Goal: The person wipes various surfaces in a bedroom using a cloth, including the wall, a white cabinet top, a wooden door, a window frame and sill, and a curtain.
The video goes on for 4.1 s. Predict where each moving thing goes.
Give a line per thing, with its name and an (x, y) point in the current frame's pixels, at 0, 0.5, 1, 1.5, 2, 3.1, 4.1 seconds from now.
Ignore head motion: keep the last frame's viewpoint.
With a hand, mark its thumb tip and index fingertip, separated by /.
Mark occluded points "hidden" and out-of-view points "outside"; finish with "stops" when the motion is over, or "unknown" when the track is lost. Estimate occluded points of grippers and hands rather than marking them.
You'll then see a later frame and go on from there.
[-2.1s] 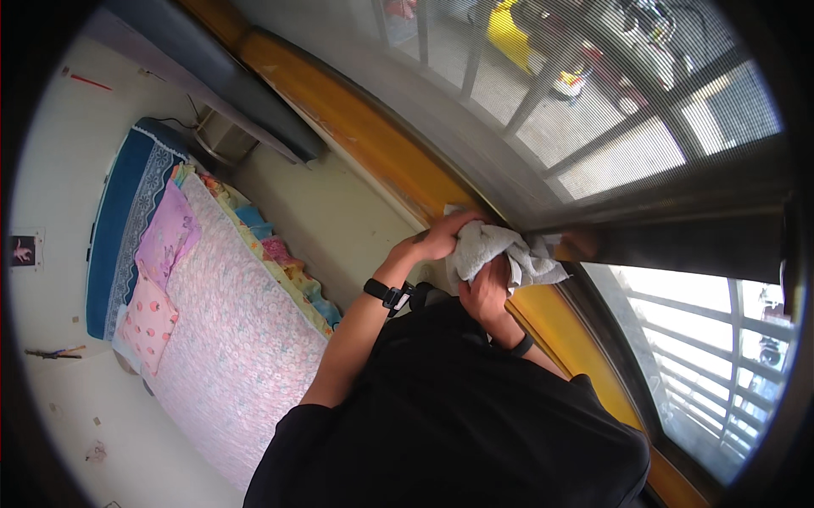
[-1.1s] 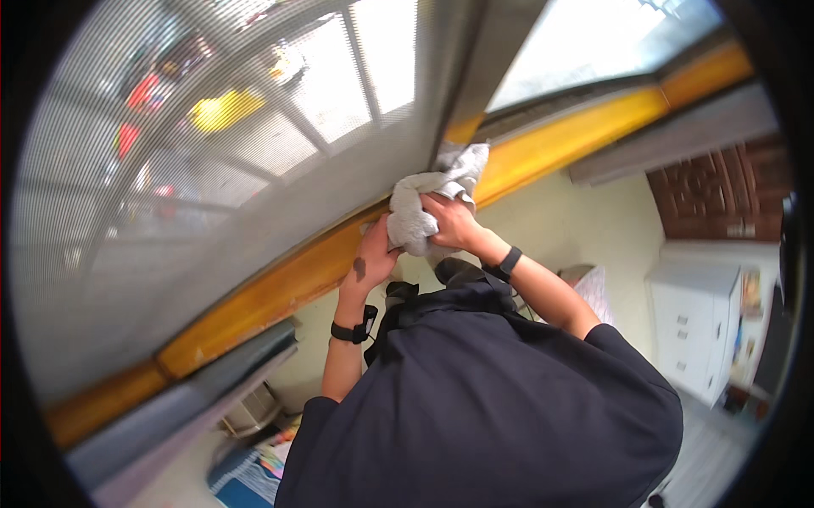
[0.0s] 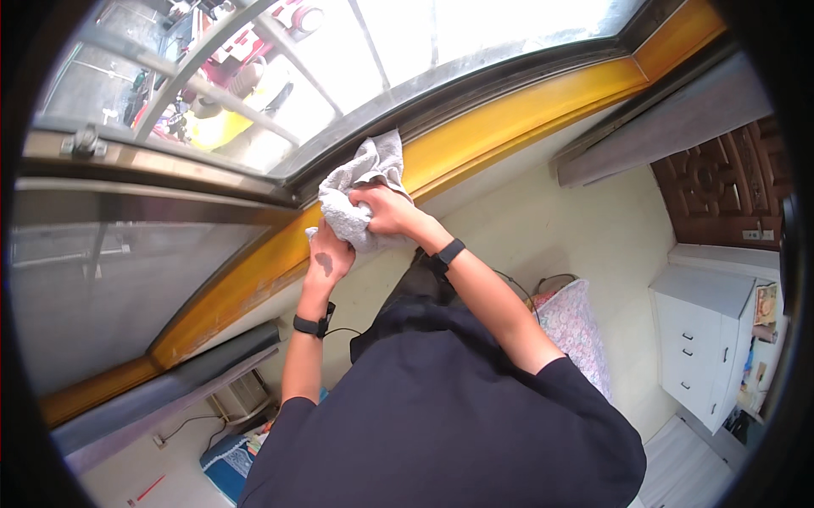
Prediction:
light grey cloth: (357, 189) (378, 186) (439, 142) (456, 142) (488, 118) (213, 99) (264, 74)
left hand: (349, 237)/(347, 220) (370, 231)/(366, 214) (423, 192)/(418, 172) (444, 182)/(440, 173) (468, 151)/(466, 129) (238, 188)/(217, 187) (332, 141)/(283, 154)
right hand: (364, 218)/(356, 207) (377, 194)/(378, 185) (445, 139)/(445, 132) (479, 142)/(463, 134) (505, 126)/(499, 114) (216, 149)/(203, 118) (287, 122)/(284, 114)

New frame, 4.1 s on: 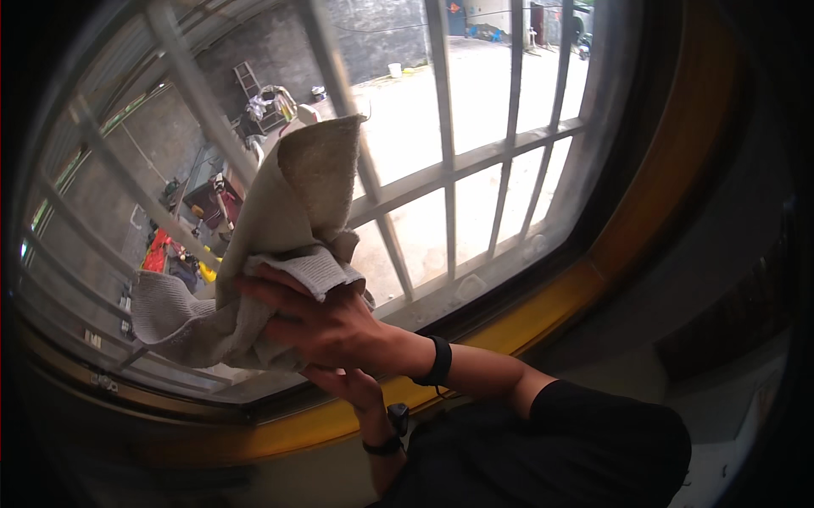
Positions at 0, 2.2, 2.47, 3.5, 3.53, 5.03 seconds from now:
light grey cloth: (273, 260) (346, 341) (301, 361) (459, 353) (460, 353) (222, 461)
left hand: (351, 358)/(293, 354) (322, 383)/(320, 371) (305, 399)/(295, 386) (463, 386)/(457, 356) (458, 388)/(455, 358) (231, 476)/(220, 462)
right hand: (296, 342)/(291, 335) (373, 356)/(352, 346) (331, 375)/(309, 377) (481, 374)/(467, 355) (482, 377)/(470, 358) (243, 475)/(218, 454)

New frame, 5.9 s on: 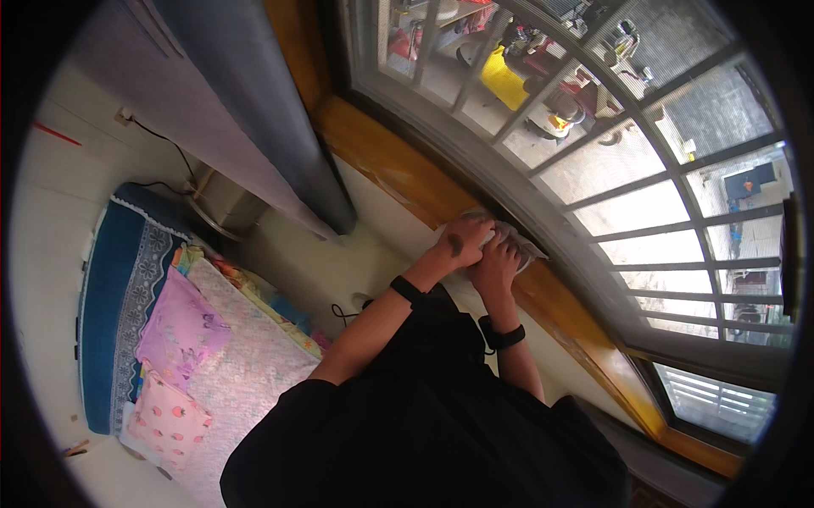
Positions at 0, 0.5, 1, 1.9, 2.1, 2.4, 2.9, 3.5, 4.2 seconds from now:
light grey cloth: (499, 234) (392, 167) (361, 153) (398, 27) (445, 17) (582, 106) (637, 275) (597, 265) (585, 265)
left hand: (477, 243)/(488, 229) (369, 177)/(384, 159) (341, 163)/(356, 142) (363, 86)/(332, 45) (416, 78)/(392, 30) (525, 147)/(538, 102) (604, 278)/(640, 278) (572, 271)/(596, 267) (552, 272)/(580, 259)
right hand: (474, 254)/(496, 228) (376, 188)/(391, 162) (354, 171)/(364, 144) (378, 73)/(360, 37) (432, 64)/(416, 32) (560, 152)/(568, 115) (621, 276)/(648, 287) (579, 264)/(609, 272) (572, 271)/(596, 264)

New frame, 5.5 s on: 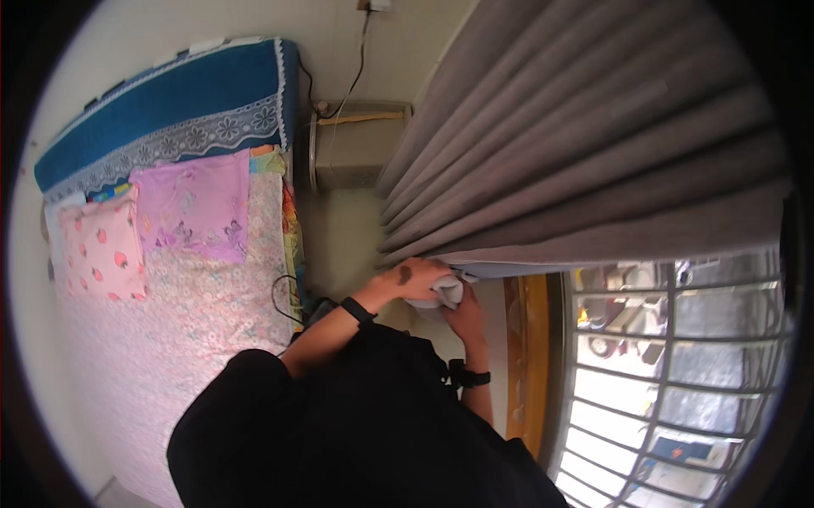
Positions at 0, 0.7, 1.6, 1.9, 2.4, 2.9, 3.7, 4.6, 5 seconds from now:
light grey cloth: (444, 291) (345, 179) (398, 37) outside outside outside outside outside outside
left hand: (435, 293)/(453, 277) (335, 179)/(336, 154) (386, 52)/(390, 31) (387, 1)/outside outside outside outside outside outside
right hand: (442, 303)/(456, 277) (355, 188)/(352, 165) (407, 32)/(416, 24) outside outside outside outside outside outside

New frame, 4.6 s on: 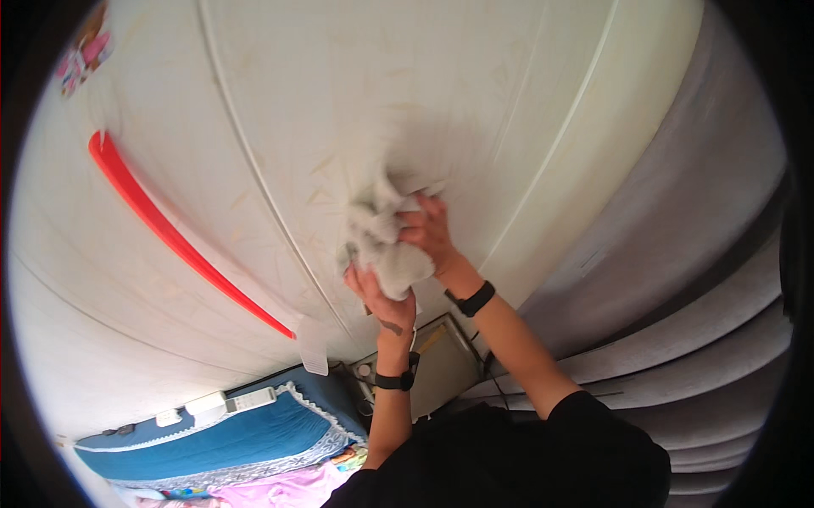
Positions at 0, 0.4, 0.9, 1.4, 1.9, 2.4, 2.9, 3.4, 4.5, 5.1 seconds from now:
light grey cloth: (385, 237) (470, 213) (439, 261) (404, 310) (445, 383) outside outside (655, 487) outside hidden
left hand: (396, 268)/(366, 260) (438, 250)/(465, 213) (425, 294)/(440, 262) (398, 351)/(396, 319) (425, 388)/(437, 370) outside outside (646, 490)/(659, 483) outside outside
right hand: (386, 246)/(389, 233) (472, 217)/(468, 196) (434, 266)/(438, 249) (419, 322)/(418, 305) (457, 403)/(456, 376) outside outside (646, 493)/(656, 484) outside unknown

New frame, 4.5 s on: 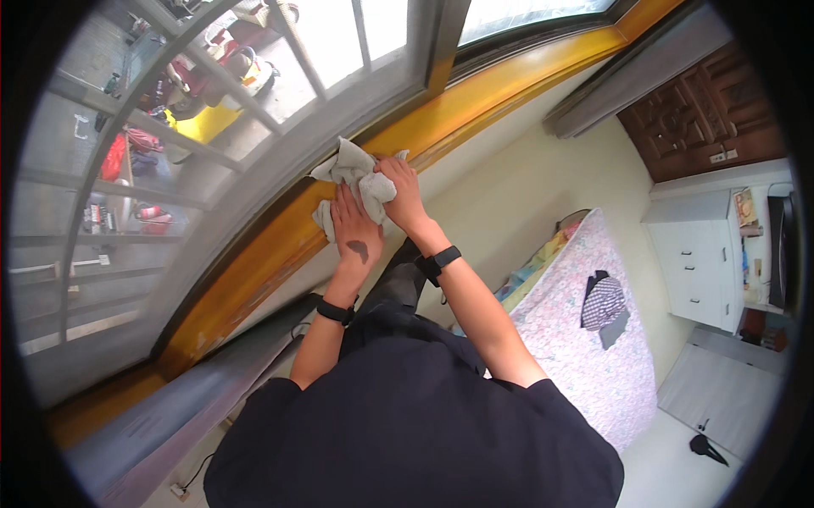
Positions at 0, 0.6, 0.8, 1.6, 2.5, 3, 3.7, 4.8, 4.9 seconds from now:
light grey cloth: (356, 182) (475, 102) (486, 99) (540, 74) (613, 76) (671, 137) (714, 197) (724, 227) (725, 233)
left hand: (376, 221)/(354, 185) (482, 138)/(477, 109) (496, 140)/(488, 107) (544, 107)/(539, 79) (610, 76)/(613, 67) (666, 132)/(670, 128) (706, 190)/(709, 193) (715, 230)/(721, 220) (716, 236)/(722, 226)
right hand: (376, 183)/(376, 170) (489, 108)/(496, 97) (502, 105)/(509, 95) (550, 81)/(555, 74) (617, 91)/(617, 81) (676, 147)/(673, 137) (718, 204)/(720, 202) (721, 226)/(725, 231) (723, 232)/(726, 236)

